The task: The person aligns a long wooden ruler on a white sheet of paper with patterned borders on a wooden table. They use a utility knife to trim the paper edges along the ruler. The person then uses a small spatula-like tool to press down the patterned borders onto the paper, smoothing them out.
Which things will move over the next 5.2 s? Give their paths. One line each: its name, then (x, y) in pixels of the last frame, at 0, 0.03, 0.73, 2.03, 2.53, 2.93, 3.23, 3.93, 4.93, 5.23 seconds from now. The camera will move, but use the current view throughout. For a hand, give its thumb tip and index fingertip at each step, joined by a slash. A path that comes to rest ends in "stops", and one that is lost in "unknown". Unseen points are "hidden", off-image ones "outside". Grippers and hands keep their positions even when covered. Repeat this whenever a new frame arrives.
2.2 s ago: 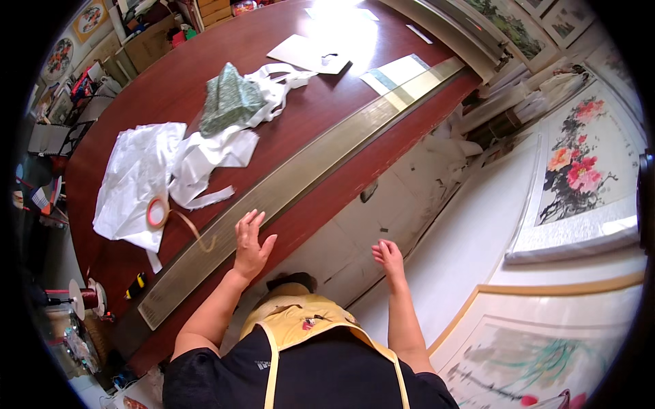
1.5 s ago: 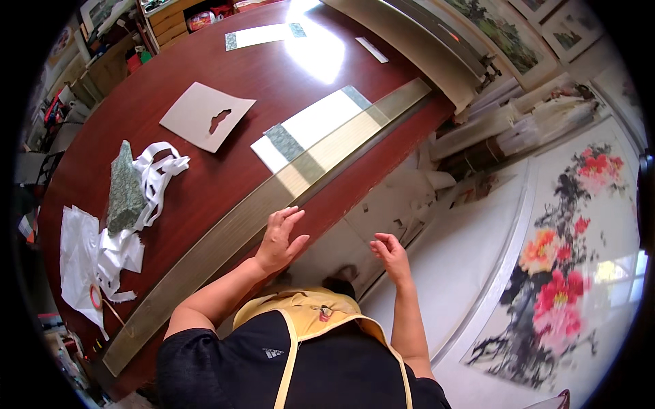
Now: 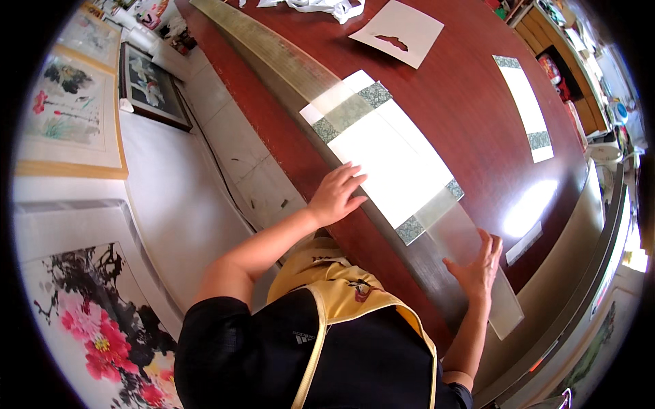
long translucent ruler: (333, 100) (334, 100) (318, 103) (305, 112) (307, 109) (322, 137) (332, 151) (333, 152) (312, 124) (310, 118)
wide white paper with green patterned borders: (381, 156) (381, 156) (349, 174) (332, 176) (331, 175) (331, 180) (335, 185) (334, 185) (329, 180) (331, 179)
left hand: (363, 196)/(365, 175) (370, 195)/(373, 172) (356, 183)/(356, 149) (321, 155)/(306, 127) (318, 149)/(305, 123) (315, 149)/(303, 121) (313, 148)/(302, 122) (313, 148)/(301, 122) stops
right hand: (450, 262)/(481, 230) (456, 260)/(487, 227) (429, 273)/(462, 243) (403, 275)/(436, 247) (400, 273)/(434, 244) stops

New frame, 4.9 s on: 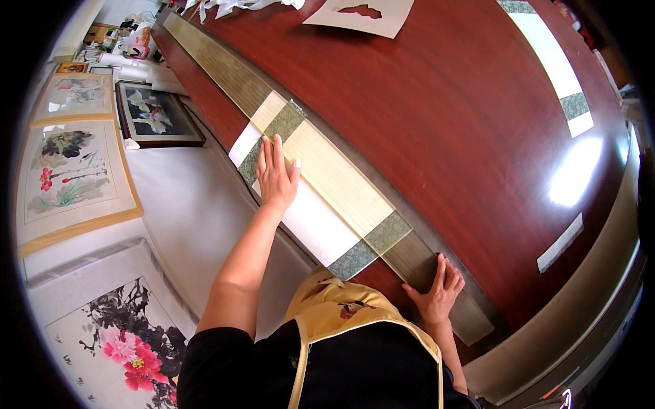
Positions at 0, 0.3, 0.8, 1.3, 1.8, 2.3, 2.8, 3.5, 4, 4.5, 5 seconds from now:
long translucent ruler: (289, 133) (284, 126) (335, 71) (335, 71) (335, 71) (335, 71) (335, 71) (335, 71) (335, 71) (335, 71) (263, 100)
yellow and black utility knife: hidden hidden hidden hidden hidden (166, 14) (166, 14) (185, 5) (190, 29) (332, 160) (359, 155)
left hand: (296, 163)/(274, 137) (298, 164)/(276, 138) (294, 155)/(271, 129) (310, 142)/(307, 117) (290, 207)/(284, 184) (204, 121)/(198, 111) (178, 65)/(172, 62) (187, 45)/(181, 40) (172, 61)/(166, 58) (248, 123)/(246, 98) (324, 159)/(291, 112)
right hand: (407, 287)/(440, 256) (407, 286)/(441, 257) (402, 284)/(444, 261) (397, 333)/(404, 339) (392, 304)/(406, 303) (305, 146)/(304, 134) (194, 25)/(190, 18) (191, 7)/outside (199, 47)/(209, 36) (350, 183)/(354, 186) (367, 174)/(385, 170)

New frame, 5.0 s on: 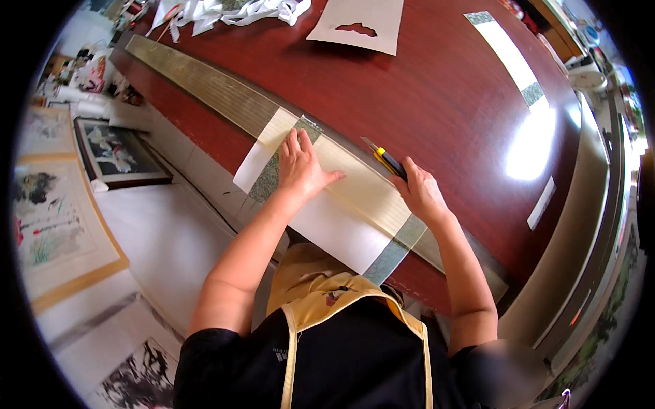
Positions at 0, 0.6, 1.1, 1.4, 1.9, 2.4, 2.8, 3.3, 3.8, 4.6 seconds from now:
long translucent ruler: (268, 120) (271, 129) (273, 128) (273, 129) (266, 125) (266, 125) (266, 125) (266, 125) (266, 125) (308, 159)
wide white paper with green patterned borders: (333, 200) (333, 200) (333, 200) (333, 200) (333, 200) (333, 200) (333, 200) (333, 200) (333, 200) (280, 254)
yellow and black utility knife: (389, 163) (328, 130) (321, 130) (333, 138) (440, 155) (464, 162) (464, 160) (464, 160) (494, 193) (501, 214)
left hand: (338, 173)/(299, 130) (338, 182)/(295, 132) (337, 187)/(294, 132) (335, 185)/(294, 130) (326, 153)/(290, 119) (314, 130)/(305, 126) (327, 136)/(309, 122) (285, 120)/(278, 122) (264, 234)/(266, 239) (235, 262)/(229, 251)
right hand: (390, 179)/(404, 174) (336, 146)/(346, 136) (330, 145)/(337, 140) (345, 155)/(349, 149) (436, 172)/(445, 176) (456, 173)/(455, 174) (457, 169)/(455, 172) (453, 166)/(453, 169) (491, 207)/(506, 187) (437, 270)/(459, 237)

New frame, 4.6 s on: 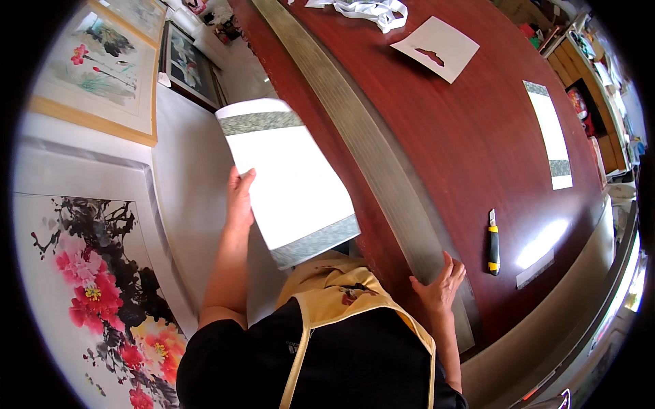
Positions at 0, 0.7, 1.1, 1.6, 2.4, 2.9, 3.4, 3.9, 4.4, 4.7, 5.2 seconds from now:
long translucent ruler: (353, 123) (351, 97) (351, 97) (333, 90) (292, 97) (328, 144) stops
wide white paper with green patterned borders: (292, 184) (430, 207) (430, 194) (455, 152) (455, 152) (455, 152) (455, 167) (453, 172) (456, 177) (453, 178) (438, 195)
yellow and black utility knife: (493, 245) (493, 245) (493, 245) (493, 245) (493, 245) (493, 245) (509, 252) (516, 270) stops
left hand: (253, 170)/(253, 161) (384, 167)/(390, 157) (398, 191)/(397, 180) (360, 128)/(353, 116) (289, 102)/(289, 108) (305, 83)/(295, 73) (419, 196)/(437, 176) (419, 62)/(420, 71) (417, 80)/(408, 76) (413, 119)/(412, 97) (390, 131)/(394, 118)
right hand: (416, 279)/(448, 252) (477, 260)/(463, 241) (495, 249)/(479, 232) (424, 276)/(463, 261) (394, 302)/(424, 292) (404, 261)/(432, 253) (494, 268)/(507, 268) (490, 256)/(505, 257) (465, 251)/(487, 268) (466, 249)/(480, 259) (458, 275)/(456, 277)

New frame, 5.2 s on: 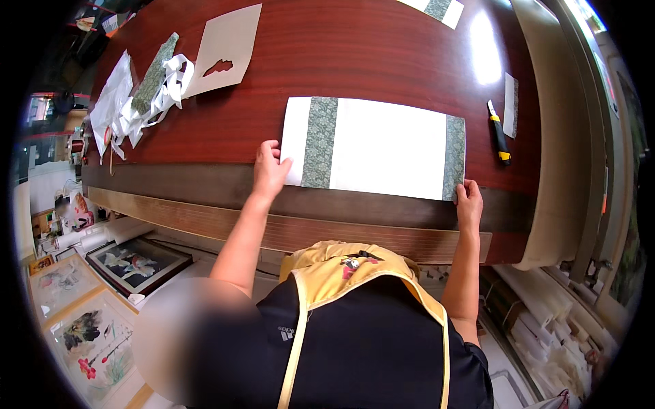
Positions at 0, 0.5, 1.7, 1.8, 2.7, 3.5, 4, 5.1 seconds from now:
wide white paper with green patterned borders: (377, 146) (378, 149) (384, 161) (384, 160) (365, 124) stops
left hand: (288, 158)/(278, 144) (322, 151)/(315, 144) (346, 168)/(335, 140) (347, 168)/(335, 139) (333, 165)/(329, 161) (364, 223)/(375, 191) stops
right hand: (458, 184)/(458, 185) (458, 184)/(461, 185) (371, 157)/(374, 151) (362, 155)/(366, 151) (379, 170)/(385, 165) (367, 166)/(374, 158) (361, 163)/(371, 156) (341, 152)/(348, 149)

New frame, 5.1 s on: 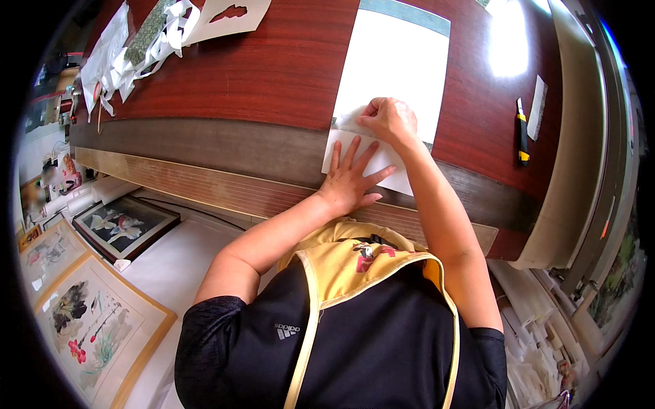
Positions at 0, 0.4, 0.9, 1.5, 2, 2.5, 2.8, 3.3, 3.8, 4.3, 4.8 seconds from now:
wide white paper with green patterned borders: (389, 94) (391, 97) (398, 108) (395, 111) (396, 111) (396, 110) stops
left hand: (375, 198)/(395, 170) (382, 204)/(397, 171) (389, 214)/(406, 183) (391, 205)/(413, 182) (392, 203)/(414, 183) (392, 203)/(414, 182) (393, 204)/(414, 182) (395, 205)/(413, 181) (363, 191)/(362, 144) (377, 213)/(393, 175) (377, 212)/(392, 172)
right hand: (360, 121)/(369, 118) (413, 151)/(416, 146) (423, 170)/(429, 165) (423, 156)/(430, 157) (422, 153)/(430, 156) (424, 152)/(431, 156) (421, 152)/(430, 152) (389, 140)/(397, 138) stops

